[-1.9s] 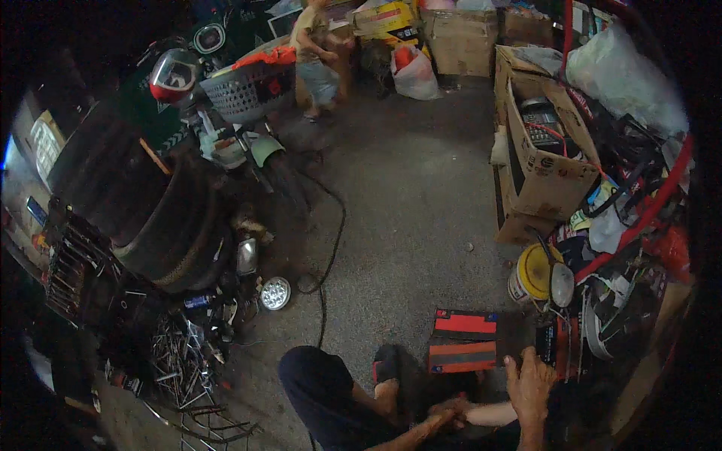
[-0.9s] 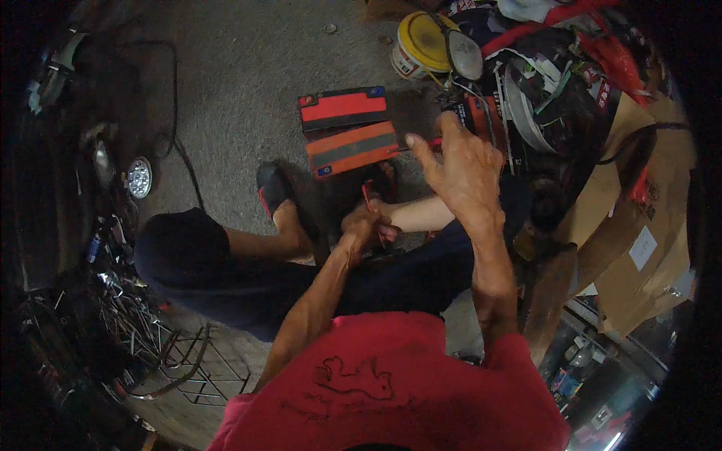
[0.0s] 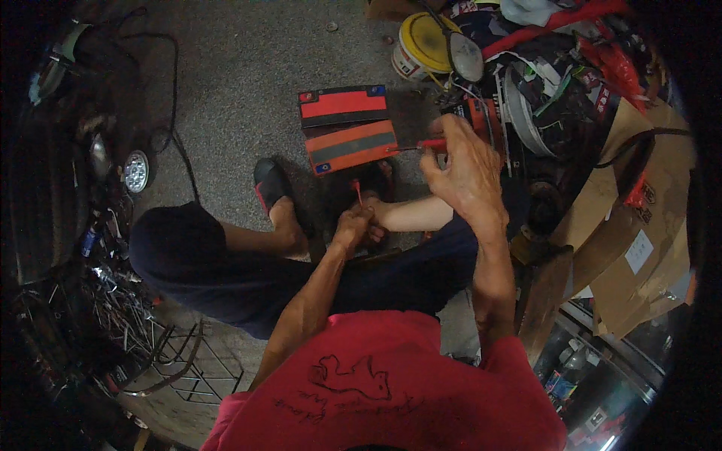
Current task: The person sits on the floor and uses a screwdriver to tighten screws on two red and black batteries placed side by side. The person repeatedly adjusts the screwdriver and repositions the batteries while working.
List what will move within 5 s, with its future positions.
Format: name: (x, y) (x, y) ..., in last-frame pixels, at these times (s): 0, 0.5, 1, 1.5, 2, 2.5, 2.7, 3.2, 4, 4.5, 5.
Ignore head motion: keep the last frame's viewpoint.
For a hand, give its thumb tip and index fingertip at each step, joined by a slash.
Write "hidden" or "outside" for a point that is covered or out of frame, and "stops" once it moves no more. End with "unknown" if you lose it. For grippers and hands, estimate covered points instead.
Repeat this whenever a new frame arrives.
short red battery cable: (360, 197) (351, 198) (351, 199) (356, 195) (340, 176) (334, 178) (334, 177) (342, 178) (347, 175) (348, 174) (345, 167)
left hand: (372, 206)/(377, 210) (362, 206)/(370, 215) (362, 206)/(370, 215) (365, 206)/(372, 216) (350, 188)/(366, 194) (347, 194)/(351, 193) (348, 193)/(353, 193) (353, 196)/(358, 195) (352, 193)/(361, 198) (353, 194)/(362, 200) (359, 197)/(360, 190)

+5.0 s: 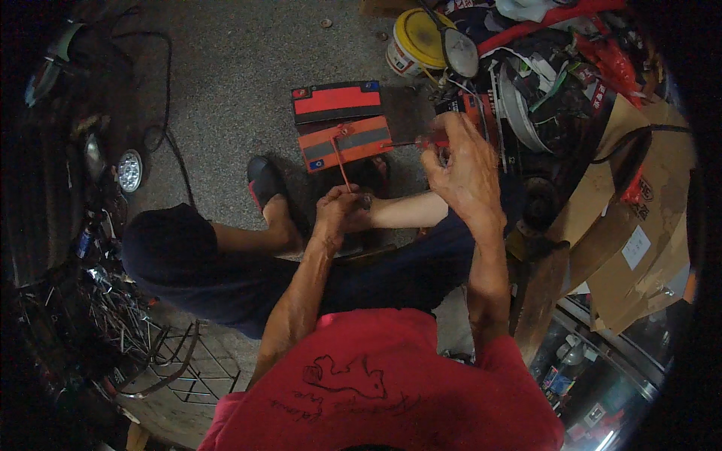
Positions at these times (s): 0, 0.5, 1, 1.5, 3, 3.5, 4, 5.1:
red-handled screwdriver: (426, 141) (431, 138) (427, 142) (432, 146) (432, 144) (429, 140) (432, 144) (435, 189)
small terminal screw: hidden hidden hidden hidden hidden (383, 144) (384, 139) (360, 182)
right hand: (427, 137)/(440, 130) (430, 137)/(442, 124) (431, 136)/(447, 131) (440, 142)/(450, 137) (437, 140)/(444, 130) (437, 140)/(443, 131) (449, 155)/(448, 139) (457, 195)/(461, 184)

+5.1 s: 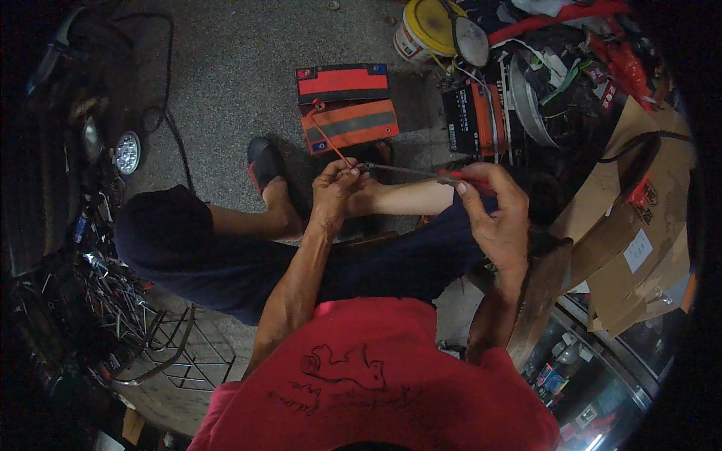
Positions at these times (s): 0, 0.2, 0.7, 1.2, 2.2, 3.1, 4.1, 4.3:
red-handled screwdriver: (442, 176) (442, 175) (431, 179) (426, 182) (445, 161) (444, 151) (449, 164) (453, 165)
short red battery cable: (331, 142) (331, 139) (323, 151) (325, 155) (353, 139) (351, 132) (361, 152) (360, 148)
left hand: (355, 170)/(353, 160) (357, 171)/(355, 161) (361, 172)/(359, 169) (364, 173)/(363, 166) (388, 147)/(386, 140) (389, 146)/(387, 139) (394, 156)/(391, 144) (394, 153)/(391, 141)
right hand: (465, 184)/(469, 173) (460, 186)/(464, 174) (445, 191)/(452, 180) (437, 193)/(444, 182) (455, 171)/(462, 160) (455, 160)/(459, 148) (469, 179)/(472, 166) (471, 178)/(475, 167)

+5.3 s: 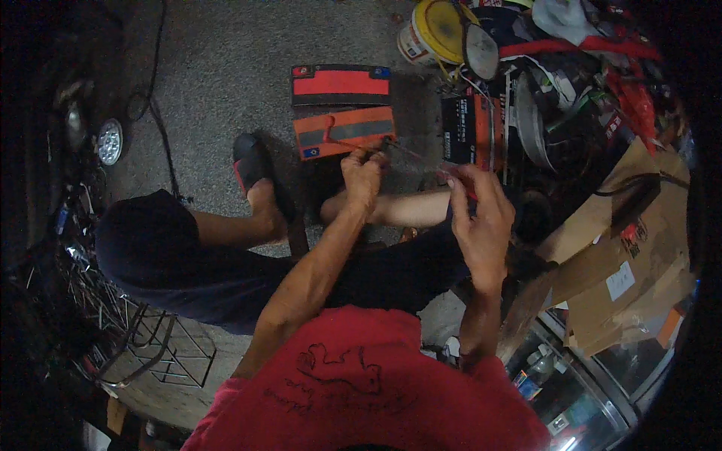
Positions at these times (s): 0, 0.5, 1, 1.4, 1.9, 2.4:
red-handled screwdriver: (442, 171) (437, 158) (433, 156) (411, 146) hidden hidden
short red battery cable: (344, 144) (370, 104) (369, 102) (360, 96) (353, 92) (351, 95)
left hand: (382, 156)/(383, 145) (374, 142)/(373, 133) (367, 138)/(365, 122) (370, 127)/(365, 112) (365, 131)/(364, 122) (364, 131)/(362, 124)
right hand: (457, 185)/(463, 171) (442, 164)/(457, 156) (433, 160)/(445, 143) (430, 152)/(429, 130) (417, 132)/(430, 117) (407, 147)/(413, 113)

